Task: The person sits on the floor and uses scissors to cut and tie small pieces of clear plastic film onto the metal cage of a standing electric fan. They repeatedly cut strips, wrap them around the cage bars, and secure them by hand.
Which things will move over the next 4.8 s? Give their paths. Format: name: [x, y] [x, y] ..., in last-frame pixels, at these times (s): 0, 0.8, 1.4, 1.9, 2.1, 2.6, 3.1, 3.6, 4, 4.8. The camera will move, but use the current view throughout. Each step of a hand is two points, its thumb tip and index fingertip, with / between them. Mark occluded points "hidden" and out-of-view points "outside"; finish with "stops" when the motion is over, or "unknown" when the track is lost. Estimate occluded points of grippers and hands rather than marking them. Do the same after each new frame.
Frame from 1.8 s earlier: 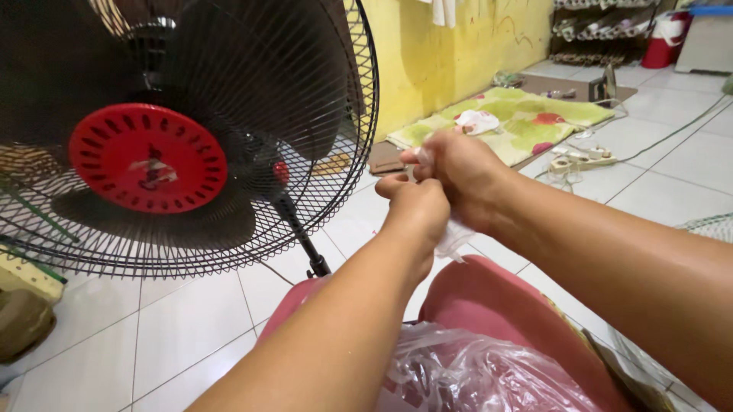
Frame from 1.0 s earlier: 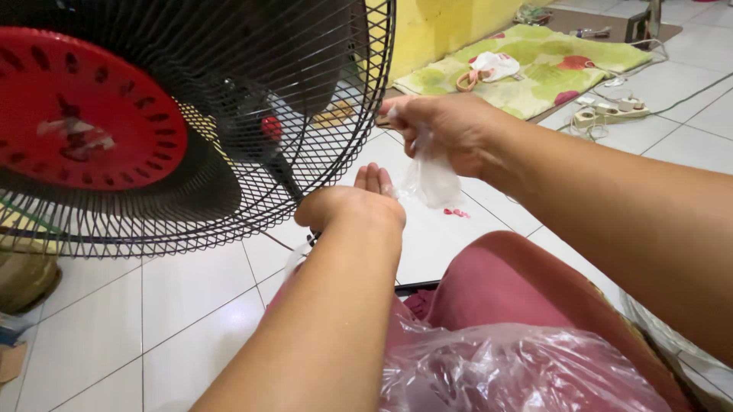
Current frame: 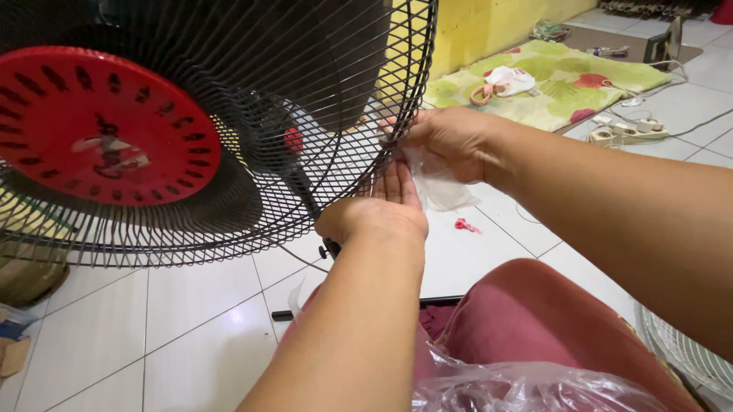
clear plastic strip: [438, 185] [434, 183] [426, 175] [425, 169] stops
left hand: [329, 201]/[363, 161] [330, 202]/[363, 165] [330, 213]/[365, 169] [327, 210]/[365, 167] [329, 212]/[366, 169] [325, 222]/[367, 169] [322, 226]/[369, 174] [318, 230]/[369, 173] [322, 221]/[366, 167] [321, 229]/[370, 178]
right hand: [390, 138]/[380, 133] [391, 138]/[388, 123] [404, 125]/[396, 107] [410, 128]/[401, 113] [426, 127]/[424, 118] [431, 133]/[420, 127] [431, 138]/[424, 125] [425, 128]/[405, 119] [442, 104]/[441, 103] [431, 135]/[407, 116]

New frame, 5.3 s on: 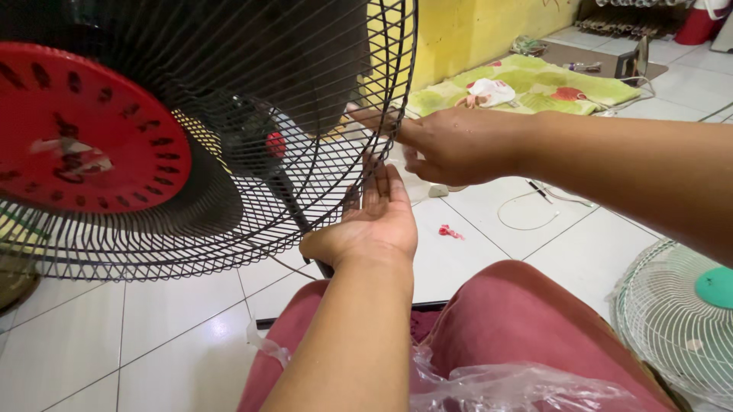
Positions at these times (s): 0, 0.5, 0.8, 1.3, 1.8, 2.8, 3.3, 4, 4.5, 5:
clear plastic strip: [405, 174] [404, 172] [406, 168] [398, 159] [397, 156] [394, 153] [391, 153] [382, 152] [386, 149] [389, 142]
black and red standing fan: [141, 113] [140, 109] [141, 109] [144, 117] [146, 123] [140, 118] [141, 118] [141, 114] [151, 112] [158, 102]
left hand: [304, 238]/[357, 186] [302, 227]/[356, 171] [299, 225]/[352, 163] [293, 225]/[343, 154] [297, 220]/[339, 150] [302, 215]/[344, 155] [305, 215]/[346, 159] [311, 213]/[351, 163] [319, 210]/[360, 167] [329, 190]/[358, 155]
right hand: [413, 167]/[361, 109] [406, 166]/[369, 128] [413, 164]/[372, 119] [413, 164]/[371, 135] [417, 167]/[365, 119] [419, 143]/[341, 126] [409, 157]/[358, 153] [394, 161]/[367, 150] [392, 146]/[378, 155] [387, 132]/[379, 145]

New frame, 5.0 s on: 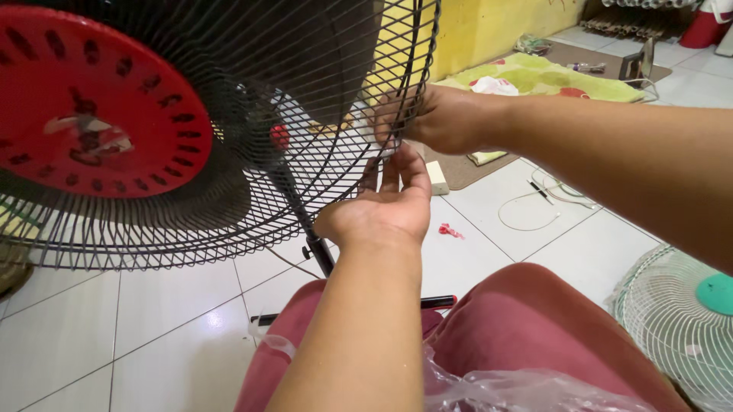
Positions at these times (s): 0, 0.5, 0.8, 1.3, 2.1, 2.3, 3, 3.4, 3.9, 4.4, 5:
clear plastic strip: [389, 140] [390, 141] [391, 147] [395, 150] [394, 143] [396, 145] [400, 167] [406, 171] [410, 159] [404, 170] [399, 171]
left hand: [328, 186]/[358, 152] [391, 158]/[397, 154] [395, 153]/[397, 151] [395, 160]/[395, 155] [392, 159]/[393, 155] [390, 155]/[394, 152] [415, 182]/[415, 179] [412, 192]/[412, 187] [421, 196]/[422, 195] [419, 203]/[420, 202] [412, 208]/[412, 209]
right hand: [388, 129]/[379, 142] [389, 129]/[381, 141] [395, 140]/[384, 148] [402, 151]/[383, 157] [415, 104]/[401, 113] [413, 125]/[409, 117] [387, 139]/[388, 147] [403, 153]/[413, 161] [407, 123]/[401, 132] [398, 145]/[403, 163] [400, 153]/[395, 170]

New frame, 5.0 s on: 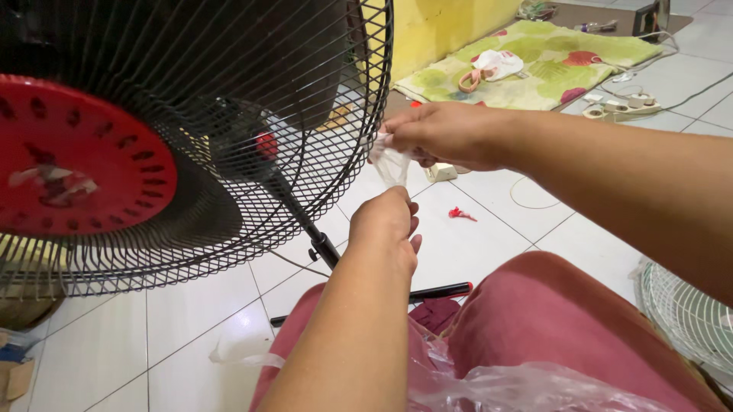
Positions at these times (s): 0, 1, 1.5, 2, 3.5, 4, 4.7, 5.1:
clear plastic strip: [389, 161] [387, 149] [385, 144] [385, 155] [375, 151] [371, 157] [376, 150] [372, 146]
black and red standing fan: [131, 132] [131, 132] [131, 132] [131, 132] [131, 132] [131, 132] [131, 132] [102, 130]
left hand: [407, 198]/[408, 199] [369, 157]/[381, 153] [370, 159]/[375, 158] [374, 155]/[383, 153] [379, 152]/[390, 158] [381, 156]/[377, 159] [368, 153]/[378, 162] [368, 157]/[372, 159]
right hand: [387, 144]/[385, 161] [386, 124]/[390, 149] [399, 142]/[397, 151] [404, 165]/[408, 157] [381, 148]/[387, 138] [377, 151]/[383, 143] [384, 140]/[381, 143] [374, 126]/[377, 130]

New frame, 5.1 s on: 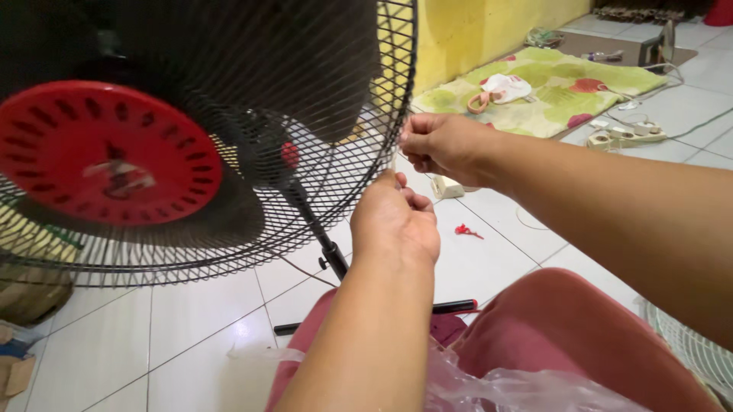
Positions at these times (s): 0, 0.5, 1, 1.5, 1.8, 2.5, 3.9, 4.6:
clear plastic strip: [395, 160] [392, 164] [387, 168] [381, 172] [365, 185] [309, 214] [310, 209] [320, 202]
black and red standing fan: [166, 132] [164, 134] [172, 126] [160, 133] [131, 141] [61, 118] [79, 119] [96, 126]
left hand: [391, 171]/[395, 173] [402, 187]/[407, 169] [395, 170]/[418, 161] [363, 187]/[395, 183] [343, 201]/[376, 197] [242, 229]/[278, 218] [304, 208]/[316, 208] [315, 213]/[320, 210]
right hand: [398, 141]/[400, 146] [391, 148]/[387, 148] [405, 143]/[392, 136] [393, 146]/[382, 153] [377, 149]/[368, 154] [306, 176]/[299, 187] [319, 200]/[322, 200] [324, 189]/[331, 185]

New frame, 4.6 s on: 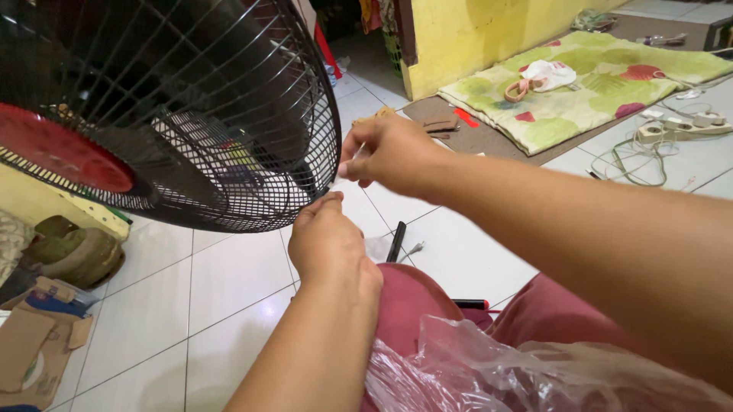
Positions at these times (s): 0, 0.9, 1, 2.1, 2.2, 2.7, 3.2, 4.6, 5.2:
clear plastic strip: [339, 183] [354, 195] [352, 188] [338, 185] [339, 185] [345, 184] [355, 193] [344, 186] [342, 187]
right hand: [343, 171]/[349, 168] [356, 180]/[360, 191] [352, 177]/[356, 184] [338, 189]/[340, 187] [336, 189]/[337, 184] [345, 181]/[348, 180] [357, 189]/[353, 185] [355, 152]/[351, 153] [351, 147]/[344, 150]

